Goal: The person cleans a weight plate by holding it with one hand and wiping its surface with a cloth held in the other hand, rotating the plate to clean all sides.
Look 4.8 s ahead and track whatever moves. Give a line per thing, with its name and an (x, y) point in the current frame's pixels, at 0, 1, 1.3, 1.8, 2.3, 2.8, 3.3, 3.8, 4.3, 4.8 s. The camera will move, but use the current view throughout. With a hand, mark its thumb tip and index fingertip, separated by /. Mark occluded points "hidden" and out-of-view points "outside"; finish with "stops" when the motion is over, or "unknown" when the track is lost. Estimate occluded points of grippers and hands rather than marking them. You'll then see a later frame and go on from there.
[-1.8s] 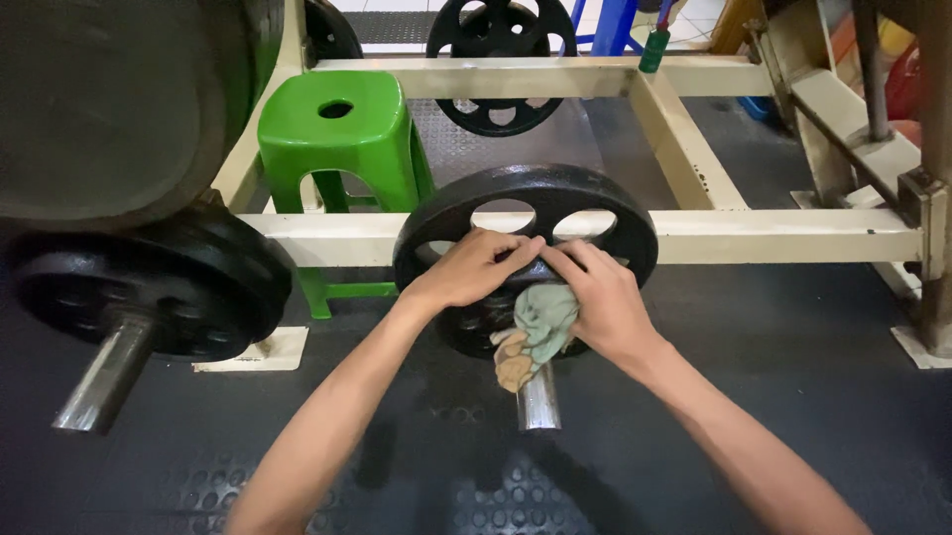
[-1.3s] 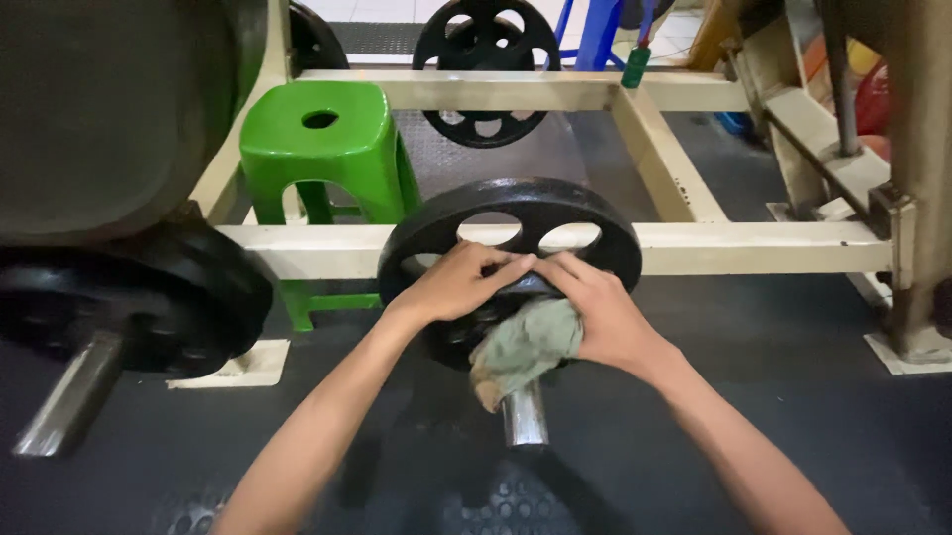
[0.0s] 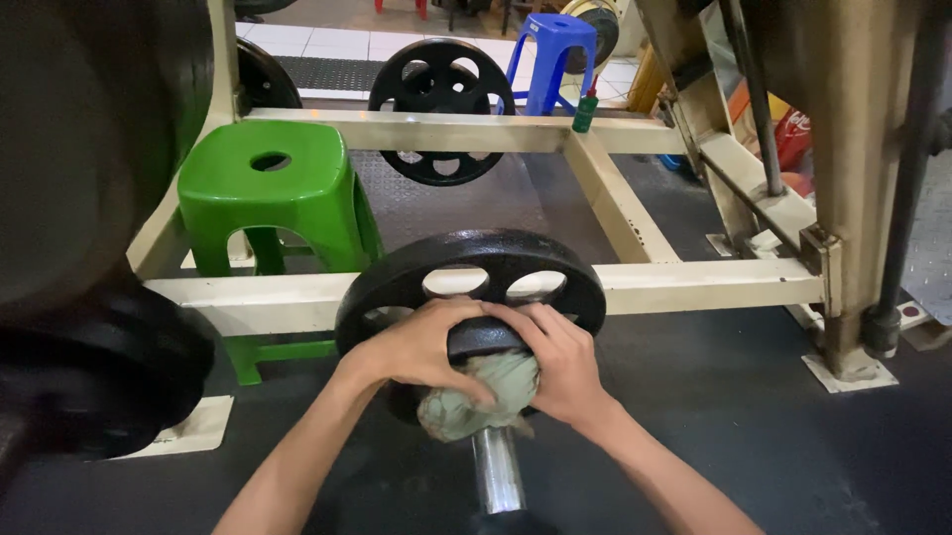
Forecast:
left hand: (487, 401)/(502, 324) (492, 381)/(499, 317) (492, 380)/(492, 316) (498, 362)/(491, 321) (502, 361)/(493, 319) (500, 361)/(491, 324) (500, 360)/(490, 317) (499, 358)/(487, 315) (498, 357)/(487, 316) (499, 357)/(483, 328)
right hand: (482, 378)/(490, 302) (516, 388)/(489, 313) (517, 391)/(479, 311) (501, 370)/(484, 308) (513, 390)/(483, 311) (499, 378)/(483, 312) (509, 376)/(486, 309) (501, 382)/(487, 313) (507, 373)/(487, 304) (498, 420)/(481, 324)

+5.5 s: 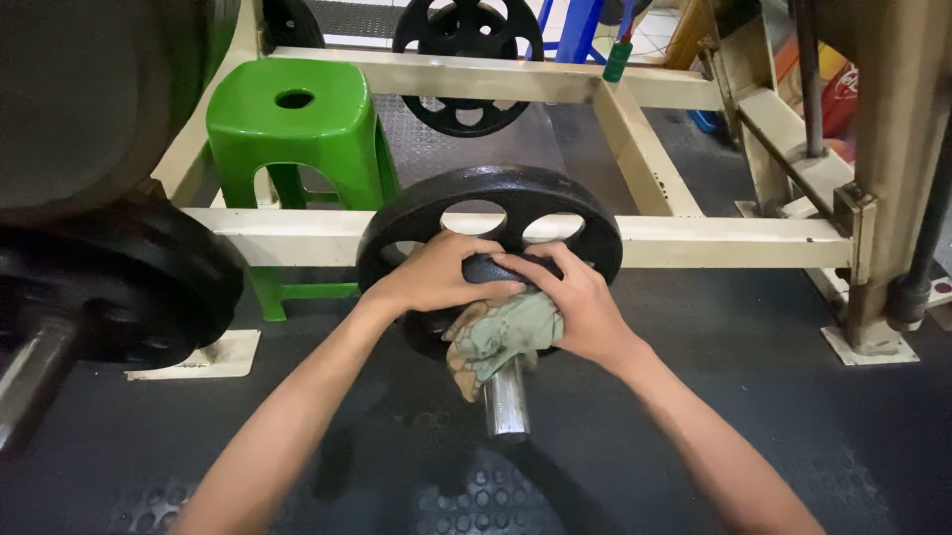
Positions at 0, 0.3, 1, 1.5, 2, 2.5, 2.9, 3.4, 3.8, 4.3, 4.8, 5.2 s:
left hand: (515, 296)/(502, 268) (515, 295)/(503, 261) (513, 296)/(503, 265) (514, 296)/(510, 260) (515, 296)/(510, 273) (513, 295)/(506, 268) (514, 296)/(505, 267) (515, 296)/(505, 266) (504, 329)/(514, 257) (499, 309)/(509, 265) (506, 287)/(512, 263) (503, 252)/(508, 252)
right hand: (510, 321)/(504, 255) (507, 311)/(500, 244) (508, 326)/(503, 253) (506, 301)/(502, 237) (513, 324)/(524, 264) (512, 300)/(513, 240) (511, 343)/(503, 257) (508, 316)/(507, 251) (508, 319)/(511, 255) (523, 333)/(516, 279) (529, 316)/(528, 300) (516, 349)/(497, 334)

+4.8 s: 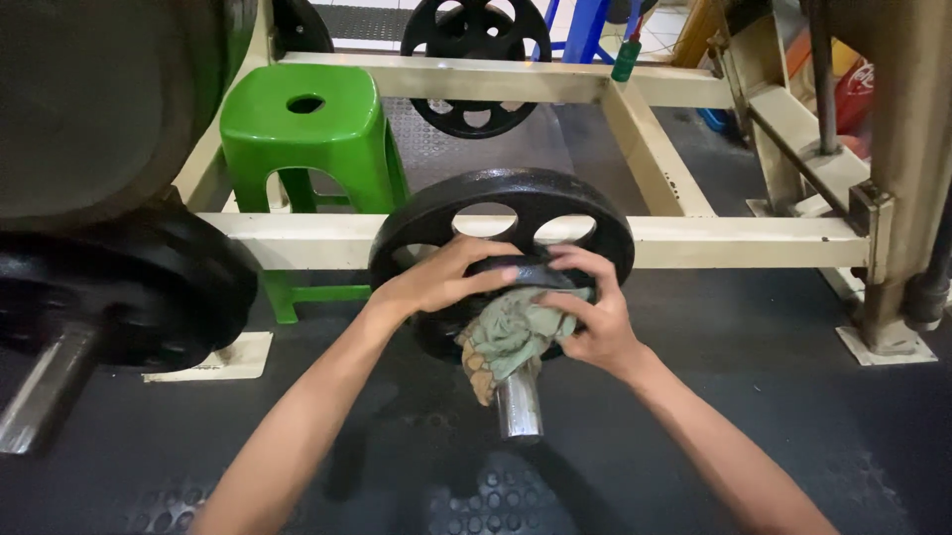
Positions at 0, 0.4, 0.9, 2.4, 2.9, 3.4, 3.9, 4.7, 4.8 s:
pale green cleaning cloth: (515, 334) (502, 343) (486, 344) (520, 322) (532, 333) (523, 323) (527, 341) (543, 313) (546, 308)
left hand: (516, 289)/(522, 265) (513, 254)/(517, 254) (512, 250)/(507, 262) (514, 249)/(509, 262) (517, 253)/(516, 259) (518, 260)/(512, 259) stops
right hand: (539, 317)/(538, 301) (526, 350)/(507, 336) (524, 355)/(483, 326) (541, 310)/(541, 254) (550, 332)/(539, 253) (544, 312)/(547, 257) (545, 340)/(564, 300) (510, 344)/(544, 263) (521, 334)/(546, 263)

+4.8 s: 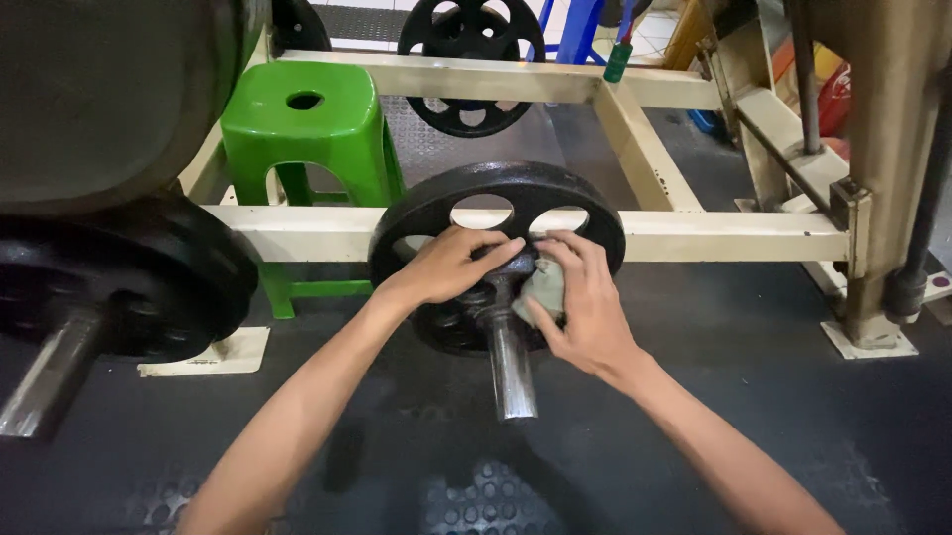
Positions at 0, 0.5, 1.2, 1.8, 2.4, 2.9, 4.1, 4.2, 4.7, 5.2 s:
pale green cleaning cloth: (543, 291) (536, 312) (541, 315) (577, 280) (555, 296) (544, 304) (530, 318) (534, 305) (541, 340) (553, 362)
small black weight plate: (503, 303) (508, 304) (506, 301) (504, 303) (500, 298) (503, 294) (502, 299) (504, 297) (511, 301) (507, 278)
left hand: (518, 251)/(513, 250) (508, 236)/(505, 252) (512, 236)/(504, 255) (514, 240)/(498, 259) (512, 242)/(505, 252) (512, 239)/(508, 248) (546, 307)/(508, 116) (544, 305)/(499, 109) (566, 305)/(609, 227) (498, 177)/(582, 226)
right hand: (519, 318)/(543, 248) (528, 329)/(489, 310) (530, 320)/(527, 293) (582, 310)/(556, 286) (543, 324)/(520, 296) (556, 322)/(535, 288) (527, 338)/(539, 290) (524, 335)/(543, 284) (539, 350)/(529, 330) (564, 391)/(548, 342)

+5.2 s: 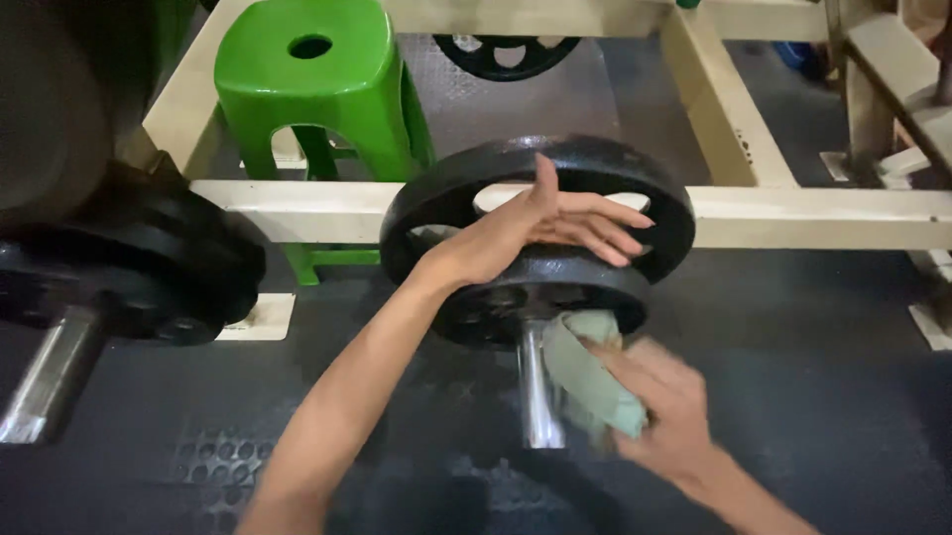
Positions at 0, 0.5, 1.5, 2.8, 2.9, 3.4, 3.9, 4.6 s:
pale green cleaning cloth: (591, 374) (536, 339) (613, 279) (583, 305) (575, 307) (580, 303) (591, 312) (573, 292)
small black weight plate: (538, 297) (532, 324) (532, 313) (518, 313) (522, 311) (530, 307) stops
left hand: (531, 170)/(642, 226) (569, 199)/(608, 235) (578, 193)/(608, 230) (556, 247)/(591, 230) (541, 224)/(576, 225) (557, 235)/(548, 238) stops
right hand: (602, 409)/(587, 351) (552, 353)/(525, 321) (592, 302)/(608, 258) (576, 327)/(616, 237) (570, 325)/(587, 238) (576, 302)/(576, 243) (579, 313)/(577, 242) (567, 292)/(584, 254)

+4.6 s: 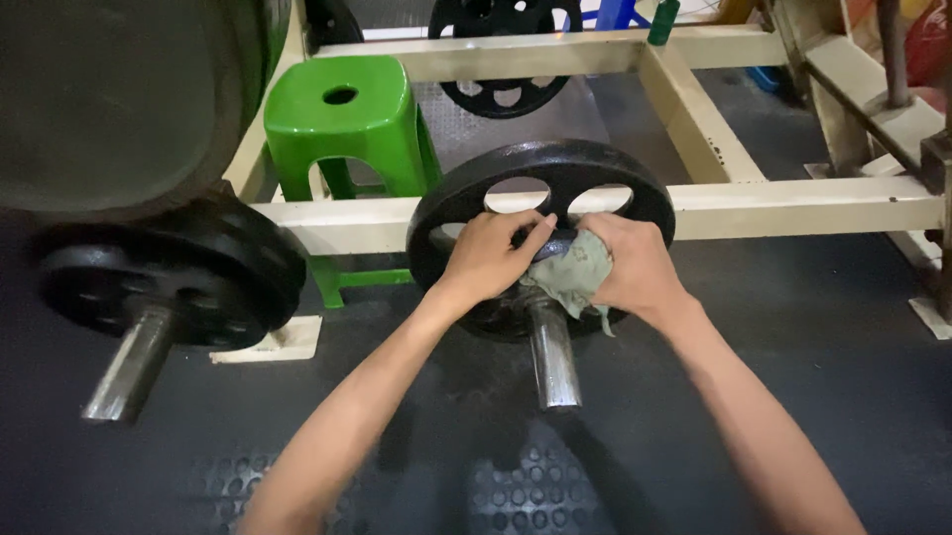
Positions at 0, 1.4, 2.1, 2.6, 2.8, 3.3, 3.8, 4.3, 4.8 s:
pale green cleaning cloth: (573, 273) (571, 285) (574, 284) (589, 287) (589, 292) (583, 283) (586, 291) (595, 286) (581, 290)
right hand: (568, 274)/(579, 240) (569, 285)/(574, 225) (570, 286)/(580, 228) (581, 295)/(576, 229) (582, 298)/(577, 228) (579, 280)/(593, 234) (580, 292)/(591, 230) (590, 278)/(592, 231) (578, 289)/(594, 231)

